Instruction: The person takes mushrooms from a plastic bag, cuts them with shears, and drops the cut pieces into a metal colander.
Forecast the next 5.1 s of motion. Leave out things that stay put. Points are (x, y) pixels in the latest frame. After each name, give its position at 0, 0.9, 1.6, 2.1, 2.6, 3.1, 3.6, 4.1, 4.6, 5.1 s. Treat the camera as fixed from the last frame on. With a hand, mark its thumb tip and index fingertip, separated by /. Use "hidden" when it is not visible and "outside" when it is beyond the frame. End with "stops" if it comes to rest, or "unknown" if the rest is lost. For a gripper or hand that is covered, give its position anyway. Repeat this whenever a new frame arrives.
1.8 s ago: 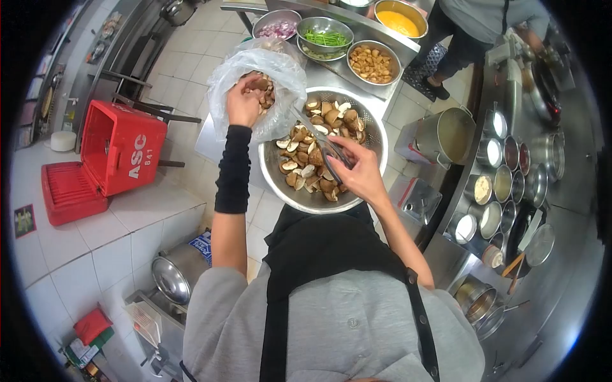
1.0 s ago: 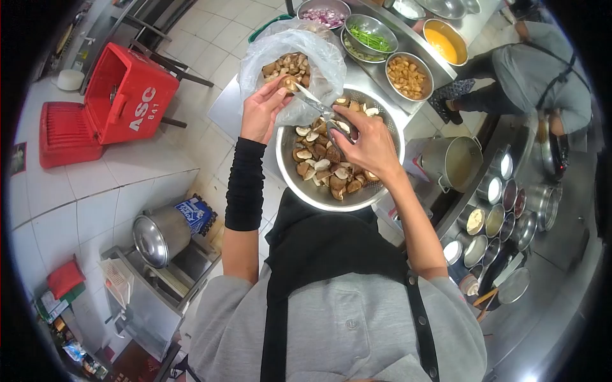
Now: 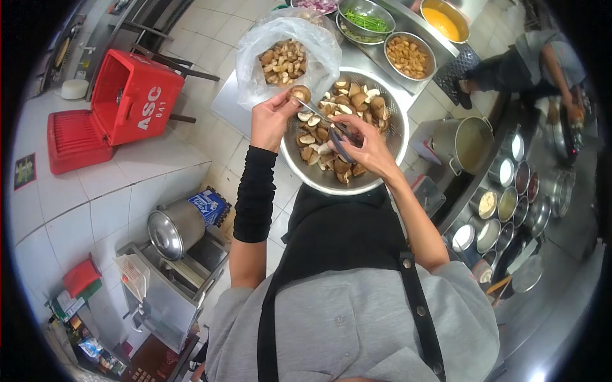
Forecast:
kitchen shears with dark handles: (331, 127) (393, 164) (362, 135) (333, 114) (334, 104) (320, 98) (312, 95) (324, 98) (357, 137) (371, 160)
brown mushroom: hidden hidden hidden hidden hidden (283, 65) (277, 73) (272, 73) (332, 109) (348, 127)
left hand: (295, 99)/(297, 91) (338, 172)/(341, 138) (304, 65)/(304, 57) (288, 62)/(284, 57) (299, 73)/(295, 67) (274, 62)/(278, 57) (272, 71)/(275, 71) (266, 70)/(269, 67) (332, 112)/(338, 111) (345, 136)/(344, 129)
right hand: (334, 143)/(334, 122) (393, 181)/(394, 166) (365, 150)/(365, 134) (340, 130)/(339, 116) (340, 118)/(339, 102) (327, 116)/(328, 96) (317, 112)/(318, 94) (325, 113)/(327, 100) (358, 154)/(364, 137) (373, 174)/(374, 161)

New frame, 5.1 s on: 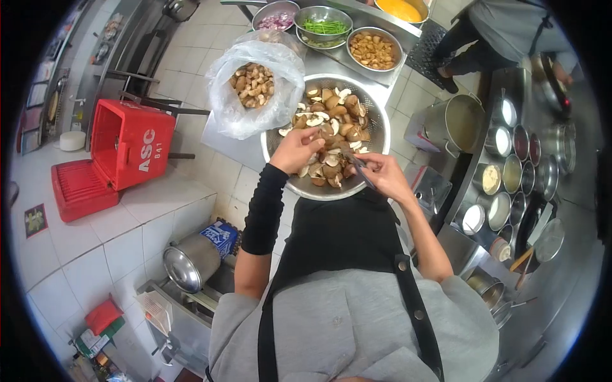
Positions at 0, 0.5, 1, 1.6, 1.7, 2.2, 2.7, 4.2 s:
kitchen shears with dark handles: (353, 159) (331, 128) (280, 116) (270, 110) (270, 111) (296, 120) (336, 152) (288, 108)
brown mushroom: hidden hidden (249, 103) (248, 102) (246, 103) (254, 106) (308, 132) hidden
left hand: (321, 142)/(321, 136) (265, 87)/(264, 76) (242, 97)/(250, 95) (240, 103)/(247, 98) (240, 104)/(247, 99) (251, 111)/(247, 99) (304, 138)/(310, 135) (236, 88)/(247, 78)
right hand: (357, 172)/(357, 160) (340, 144)/(338, 125) (292, 132)/(288, 110) (286, 125)/(278, 106) (287, 126)/(279, 108) (308, 137)/(303, 119) (347, 163)/(341, 149) (298, 124)/(294, 104)

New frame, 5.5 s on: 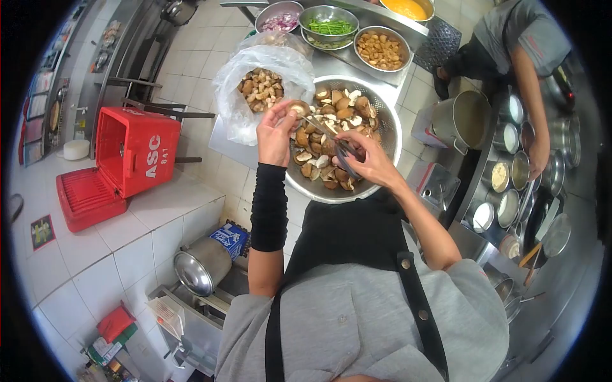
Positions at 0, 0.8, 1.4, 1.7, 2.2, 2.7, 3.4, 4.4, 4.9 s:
kitchen shears with dark handles: (333, 138) (359, 160) (377, 132) (448, 30) (325, 117) (301, 122) (296, 125) (293, 127) (300, 122)
brown mushroom: (298, 110) (327, 147) hidden hidden hidden hidden hidden hidden hidden
brown mushroom: hidden hidden hidden hidden (265, 84) (261, 100) (257, 108) (253, 111) (251, 116)
left hand: (293, 111)/(291, 102) (323, 150)/(330, 141) (345, 176)/(358, 158) (263, 100)/(264, 86) (261, 90)/(260, 82) (259, 104)/(255, 92) (256, 112)/(255, 102) (256, 114)/(252, 107) (248, 121)/(248, 112)
right hand: (337, 161)/(338, 141) (369, 175)/(365, 164) (384, 141)/(373, 127) (459, 52)/(426, 26) (336, 136)/(331, 114) (313, 140)/(309, 120) (311, 142)/(305, 122) (302, 139)/(297, 122) (307, 129)/(310, 113)

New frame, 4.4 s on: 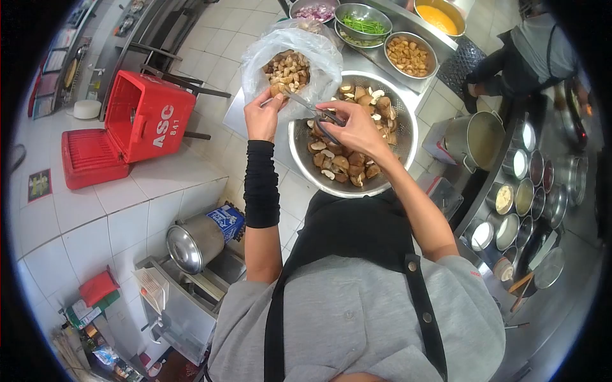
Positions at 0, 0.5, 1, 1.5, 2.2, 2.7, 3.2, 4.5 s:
kitchen shears with dark handles: (317, 112) (323, 109) (347, 132) (377, 159) (404, 142) (374, 137) (367, 131) (320, 104)
brown mushroom: (277, 91) (274, 96) (313, 109) (341, 138) hidden hidden hidden hidden
left hand: (280, 95)/(276, 87) (271, 100)/(272, 91) (312, 115)/(314, 108) (340, 140)/(348, 134) (289, 84)/(292, 75) (309, 70)/(307, 66) (308, 66)/(305, 62) (280, 83)/(282, 80)
right hand: (324, 125)/(321, 109) (329, 117)/(335, 102) (355, 149)/(353, 133) (380, 167)/(377, 156) (402, 152)/(405, 139) (377, 150)/(378, 135) (370, 145)/(371, 130) (329, 123)/(329, 100)

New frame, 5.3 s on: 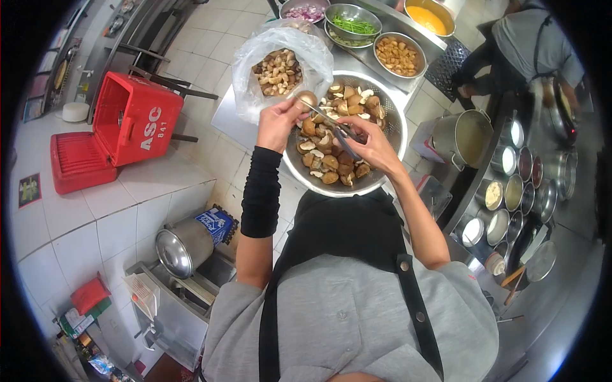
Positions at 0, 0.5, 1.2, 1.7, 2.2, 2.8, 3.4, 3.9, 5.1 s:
kitchen shears with dark handles: (336, 125) (365, 154) (384, 127) (313, 29) (285, 13) (340, 38) (408, 48) (331, 102) (312, 110)
clear plastic bag of mushrooms: (281, 73) (281, 73) (281, 73) (271, 68) (245, 63) (290, 69) (295, 70) (283, 80) (283, 80)
brown mushroom: (306, 100) (334, 136) hidden hidden hidden hidden hidden hidden hidden
left hand: (300, 104)/(303, 99) (332, 139)/(338, 135) (287, 83)/(283, 76) (237, 97)/(230, 86) (212, 111)/(210, 105) (271, 81)/(273, 59) (278, 81)/(280, 66) (267, 92)/(260, 84) (263, 94)/(262, 87)
right hand: (340, 142)/(340, 126) (374, 165)/(371, 153) (380, 144)/(386, 128) (311, 43)/(323, 31) (277, 16)/(279, 6) (345, 55)/(351, 41) (401, 65)/(410, 52) (341, 121)/(341, 103) (321, 123)/(322, 106)

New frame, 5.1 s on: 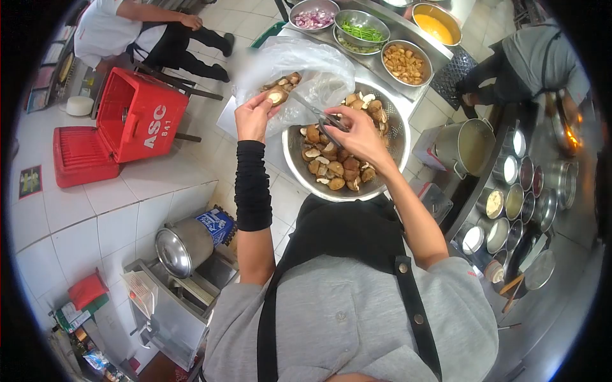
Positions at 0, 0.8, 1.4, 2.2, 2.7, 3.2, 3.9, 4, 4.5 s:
kitchen shears with dark handles: (320, 116) (376, 175) (359, 141) (310, 118) (338, 139) (364, 163) (366, 173) (368, 173) (386, 158)
brown mushroom: (276, 95) (348, 158) hidden hidden hidden hidden hidden hidden hidden
brown mushroom: hidden hidden hidden (275, 97) (283, 108) (339, 140) (342, 144) (342, 152) hidden
left hand: (272, 98)/(271, 91) (339, 166)/(347, 154) (290, 83)/(278, 79) (269, 96)/(274, 94) (280, 110)/(282, 103) (335, 145)/(339, 139) (337, 148)/(346, 144) (342, 155)/(349, 148) (275, 101)/(272, 97)
right hand: (329, 128)/(331, 112) (386, 188)/(382, 176) (367, 158)/(369, 140) (318, 131)/(316, 113) (343, 155)/(342, 139) (369, 182)/(370, 163) (372, 185)/(369, 169) (373, 183)/(370, 168) (389, 170)/(387, 155)

